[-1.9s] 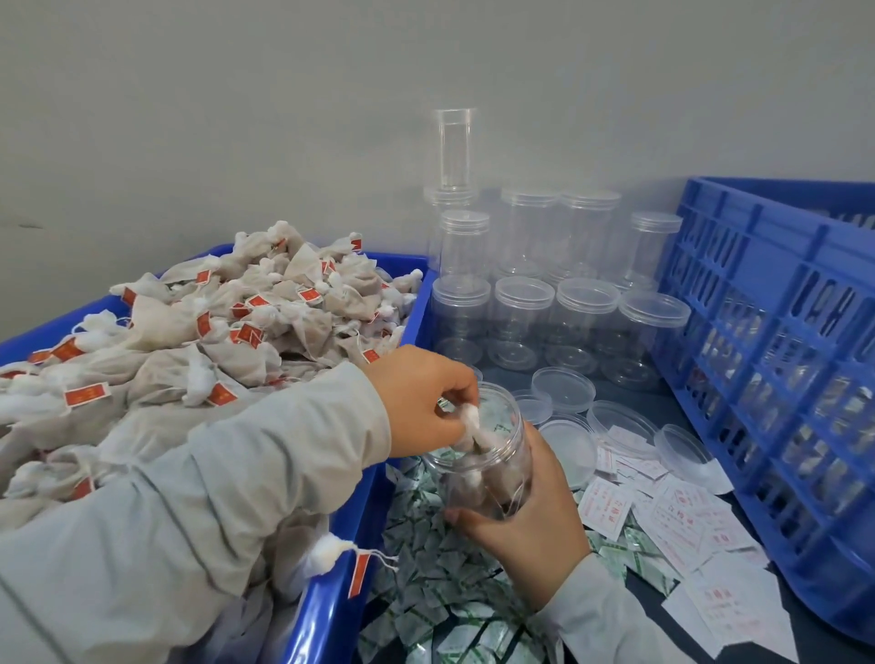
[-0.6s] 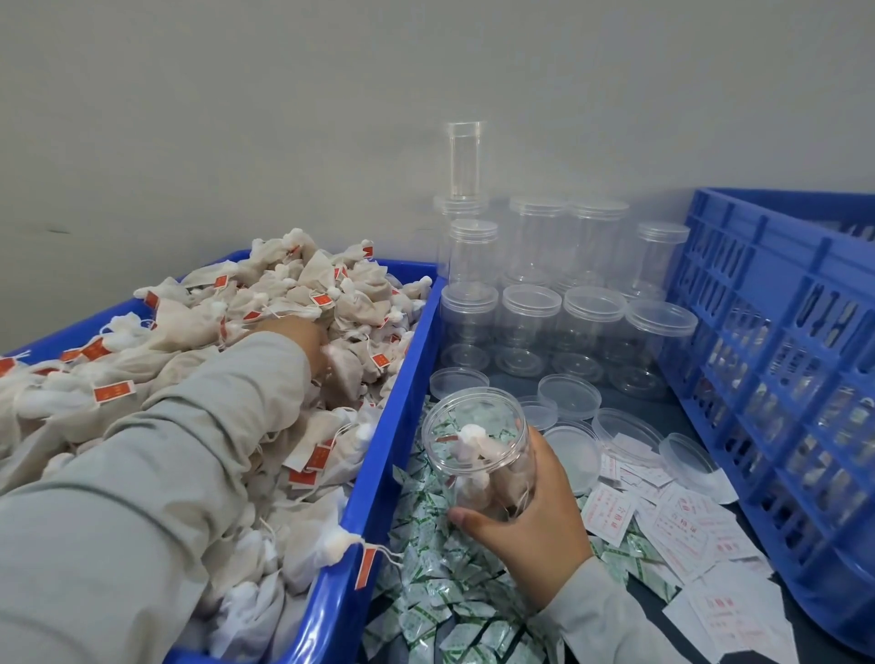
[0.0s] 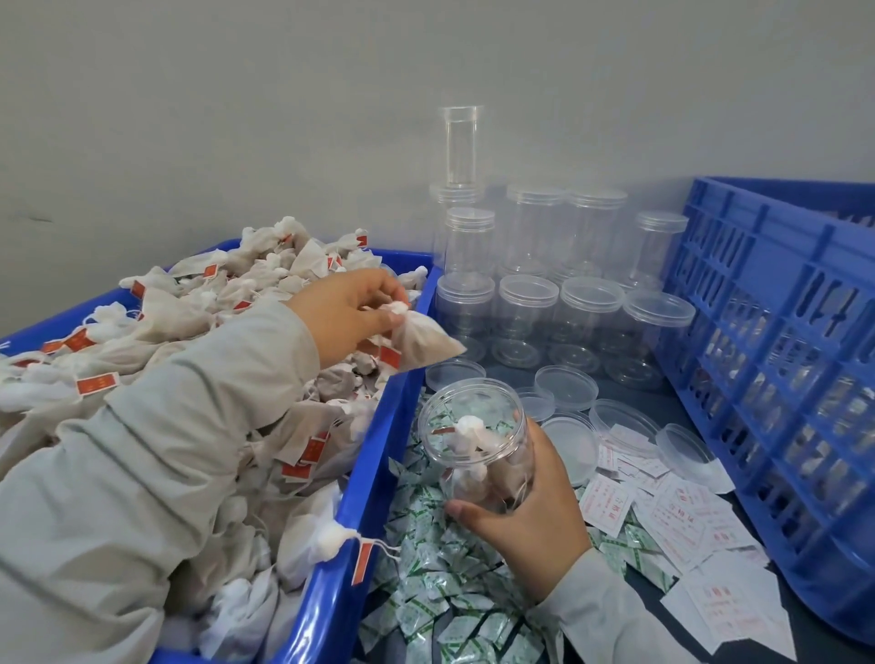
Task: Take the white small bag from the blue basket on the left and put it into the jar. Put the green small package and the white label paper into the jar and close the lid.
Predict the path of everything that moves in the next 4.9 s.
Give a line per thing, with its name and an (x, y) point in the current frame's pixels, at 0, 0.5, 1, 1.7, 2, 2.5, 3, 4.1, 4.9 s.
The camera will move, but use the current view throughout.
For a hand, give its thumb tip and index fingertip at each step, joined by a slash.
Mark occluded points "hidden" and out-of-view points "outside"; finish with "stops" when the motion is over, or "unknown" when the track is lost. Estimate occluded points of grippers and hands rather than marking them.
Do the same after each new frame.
clear plastic jar: (479, 449) (486, 451) (484, 449) (484, 460) (496, 441) (503, 438) (496, 418) (460, 401) (481, 434)
small white bag with red tag: (421, 338) (482, 416) (486, 464) (486, 477) (500, 457) (505, 453) (501, 428) (462, 406) (484, 442)
left hand: (400, 310)/(410, 310) (460, 380)/(469, 378) (478, 447)/(488, 432) (479, 452)/(501, 448) (487, 398)/(480, 383) (480, 399)/(486, 390) (514, 455)/(489, 328) (483, 431)/(457, 326) (492, 482)/(493, 357)
right hand: (435, 517)/(494, 408) (440, 511)/(489, 410) (440, 517)/(490, 418) (435, 508)/(482, 409) (455, 503)/(489, 415) (458, 497)/(505, 422) (464, 494)/(512, 380) (508, 478)/(501, 474) (580, 412)/(570, 411)

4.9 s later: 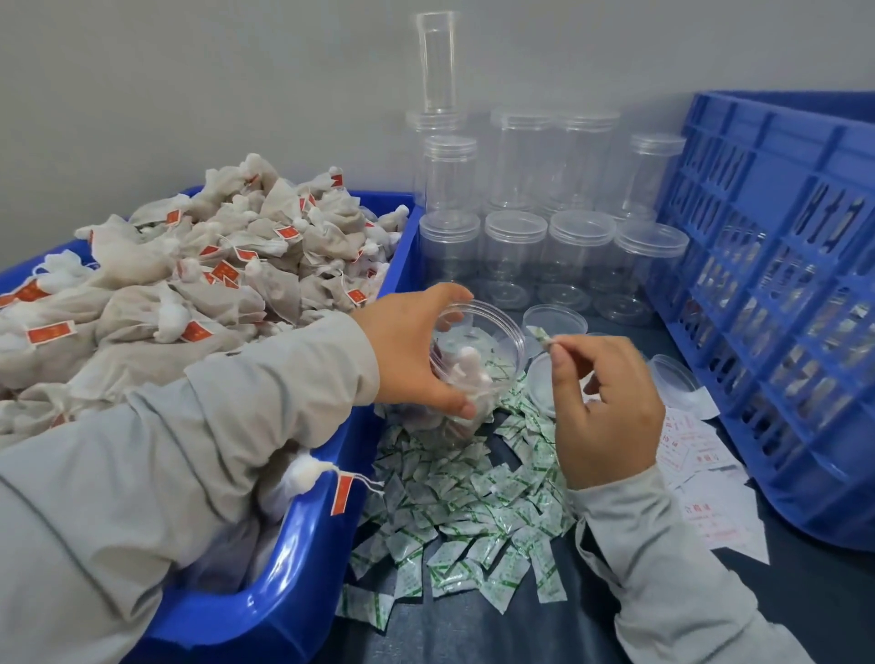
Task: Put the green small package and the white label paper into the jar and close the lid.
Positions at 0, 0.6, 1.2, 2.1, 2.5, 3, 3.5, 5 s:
clear plastic jar: (465, 370) (478, 378) (477, 385) (480, 383) (480, 387) (480, 387) (479, 385) (540, 347)
small white bag with red tag: (468, 376) (480, 389) (482, 391) (484, 389) (484, 395) (483, 392) (483, 391) (534, 361)
white label paper with red print: (596, 425) (596, 425) (610, 432) (576, 337) (524, 337) (528, 344) (507, 349) hidden
white label paper with red print: hidden hidden hidden hidden hidden (546, 334) (625, 341) hidden
left hand: (475, 415)/(476, 291) (485, 432)/(498, 300) (491, 433)/(491, 302) (492, 434)/(494, 302) (491, 432)/(497, 304) (492, 433)/(495, 305) (492, 434)/(496, 303) (509, 390)/(503, 280)
right hand: (564, 340)/(554, 340) (614, 327)/(597, 313) (577, 445)/(604, 399) (574, 358)/(584, 348) (525, 360)/(543, 375) (540, 359)/(557, 384) (619, 350)/(636, 363) (517, 387)/(545, 380)

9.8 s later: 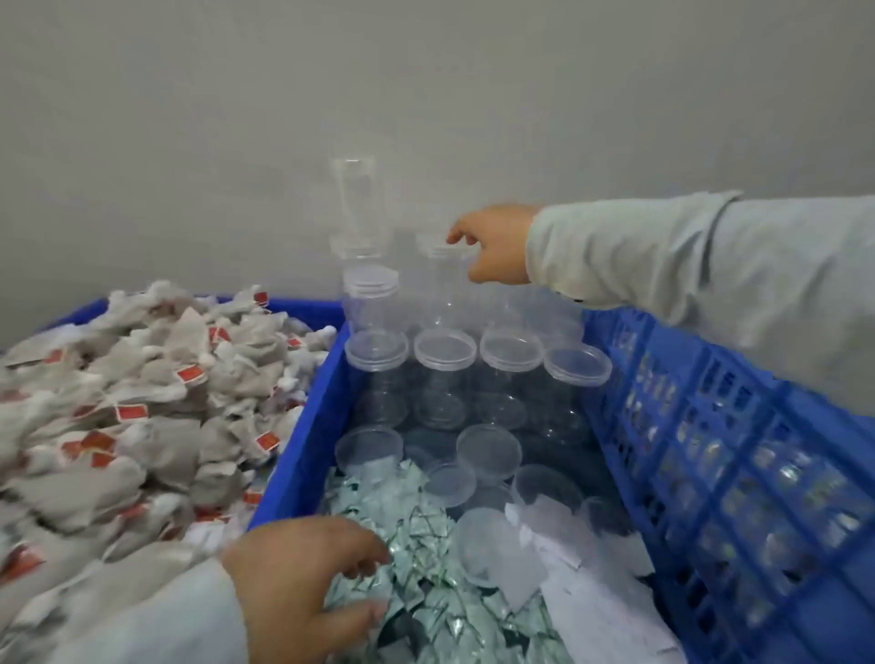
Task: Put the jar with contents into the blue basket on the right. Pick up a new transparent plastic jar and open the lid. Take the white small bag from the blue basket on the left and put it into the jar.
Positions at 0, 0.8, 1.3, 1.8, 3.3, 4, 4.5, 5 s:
clear plastic jar: (373, 305) (373, 316) (384, 644) (392, 608) (518, 491) (491, 506) (423, 555) (392, 577)
clear round jar lid: (370, 279) (374, 285) (366, 546) (373, 547) (371, 548) (396, 617) hidden hidden

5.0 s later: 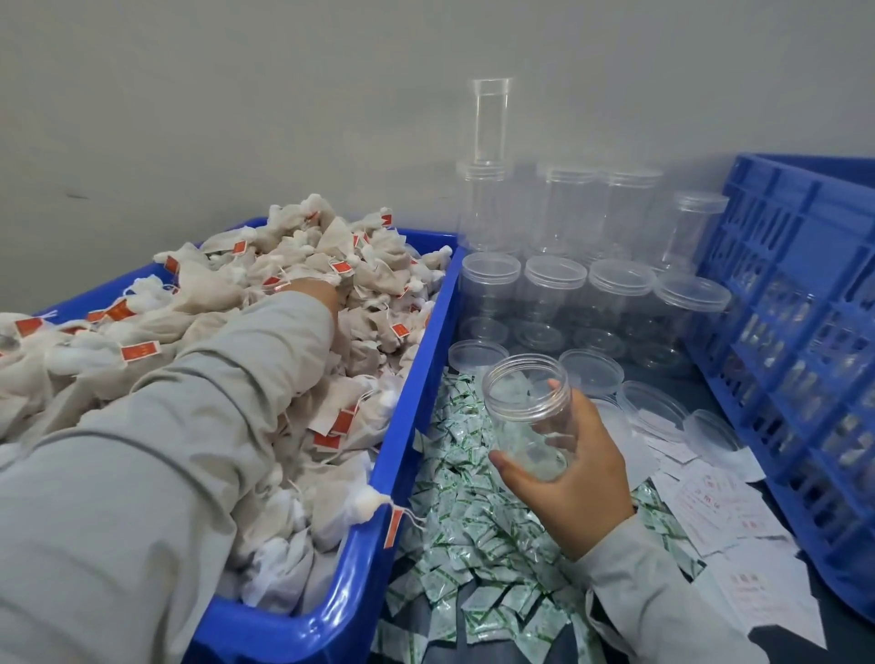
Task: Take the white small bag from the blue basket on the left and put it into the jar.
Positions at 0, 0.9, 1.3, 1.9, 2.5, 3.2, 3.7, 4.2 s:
clear plastic jar: (530, 418) (515, 427) (503, 430) (534, 413) (529, 417) (530, 416) (523, 416) (522, 421)
small white bag with red tag: hidden (498, 370) (483, 401) (537, 391) (539, 426) (539, 425) (530, 430) (520, 446)
small white bag with red tag: hidden hidden hidden hidden hidden (380, 313) (513, 319) (532, 420)
left hand: (325, 323)/(331, 295) (485, 358)/(500, 350) (460, 364)/(506, 383) (404, 294)/(408, 281) (364, 350)/(388, 327) (374, 311)/(373, 295) (487, 323)/(495, 318) (553, 386)/(525, 407)
right hand: (482, 457)/(530, 384) (474, 471)/(522, 399) (465, 481)/(509, 408) (487, 451)/(541, 397) (489, 458)/(533, 411) (487, 457)/(535, 401) (483, 464)/(529, 395) (483, 469)/(523, 404)

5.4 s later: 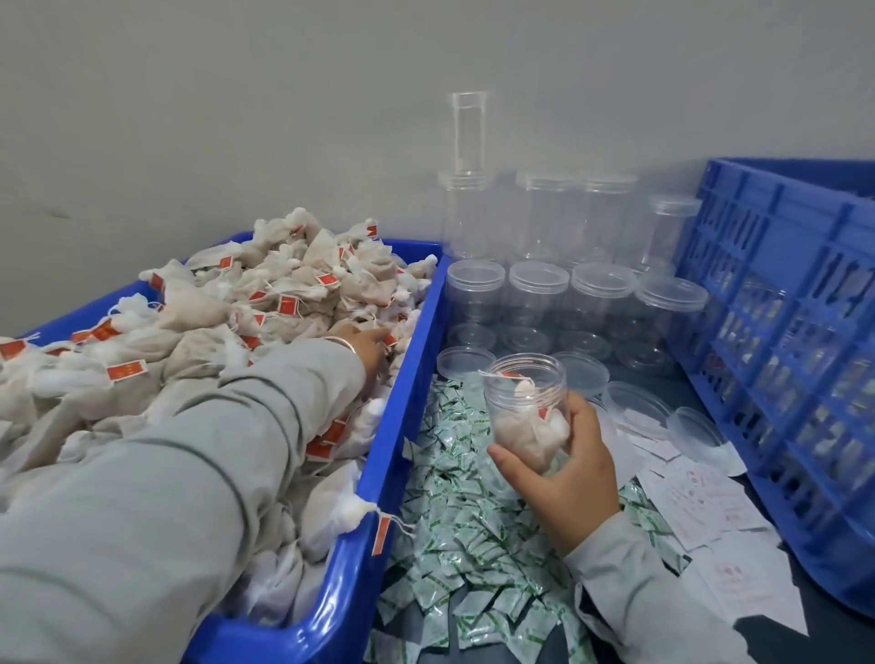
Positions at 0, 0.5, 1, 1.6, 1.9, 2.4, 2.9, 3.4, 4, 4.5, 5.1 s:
clear plastic jar: (528, 413) (522, 417) (523, 418) (510, 425) (513, 427) (511, 437) stops
small white bag with red tag: (520, 442) (514, 444) (515, 445) (502, 453) hidden hidden hidden hidden hidden hidden hidden
small white bag with red tag: (537, 423) (533, 426) (534, 427) (522, 436) (526, 444) (522, 463) stops
small white bag with red tag: hidden hidden (371, 332) (436, 323) (503, 373) (506, 430) (503, 419) (497, 410) (492, 412) (490, 412) (501, 421)
small white bag with red tag: hidden hidden hidden hidden hidden hidden hidden hidden hidden (368, 316) (491, 357)
left hand: (361, 387)/(389, 363) (368, 351)/(375, 346) (345, 328)/(322, 321) (409, 253)/(411, 271) (481, 325)/(471, 336) (536, 422)/(523, 422) (531, 385)/(520, 381) (336, 382)/(337, 349) (360, 377)/(336, 370) (342, 297)/(354, 306) (457, 379)/(481, 334)
right hand: (482, 457)/(538, 397) (484, 463)/(531, 392) (486, 463)/(532, 391) (472, 473)/(516, 404) (473, 469)/(517, 405) (469, 481)/(507, 407) (469, 483)/(504, 413) (474, 482)/(514, 410) (467, 485)/(508, 411) stops

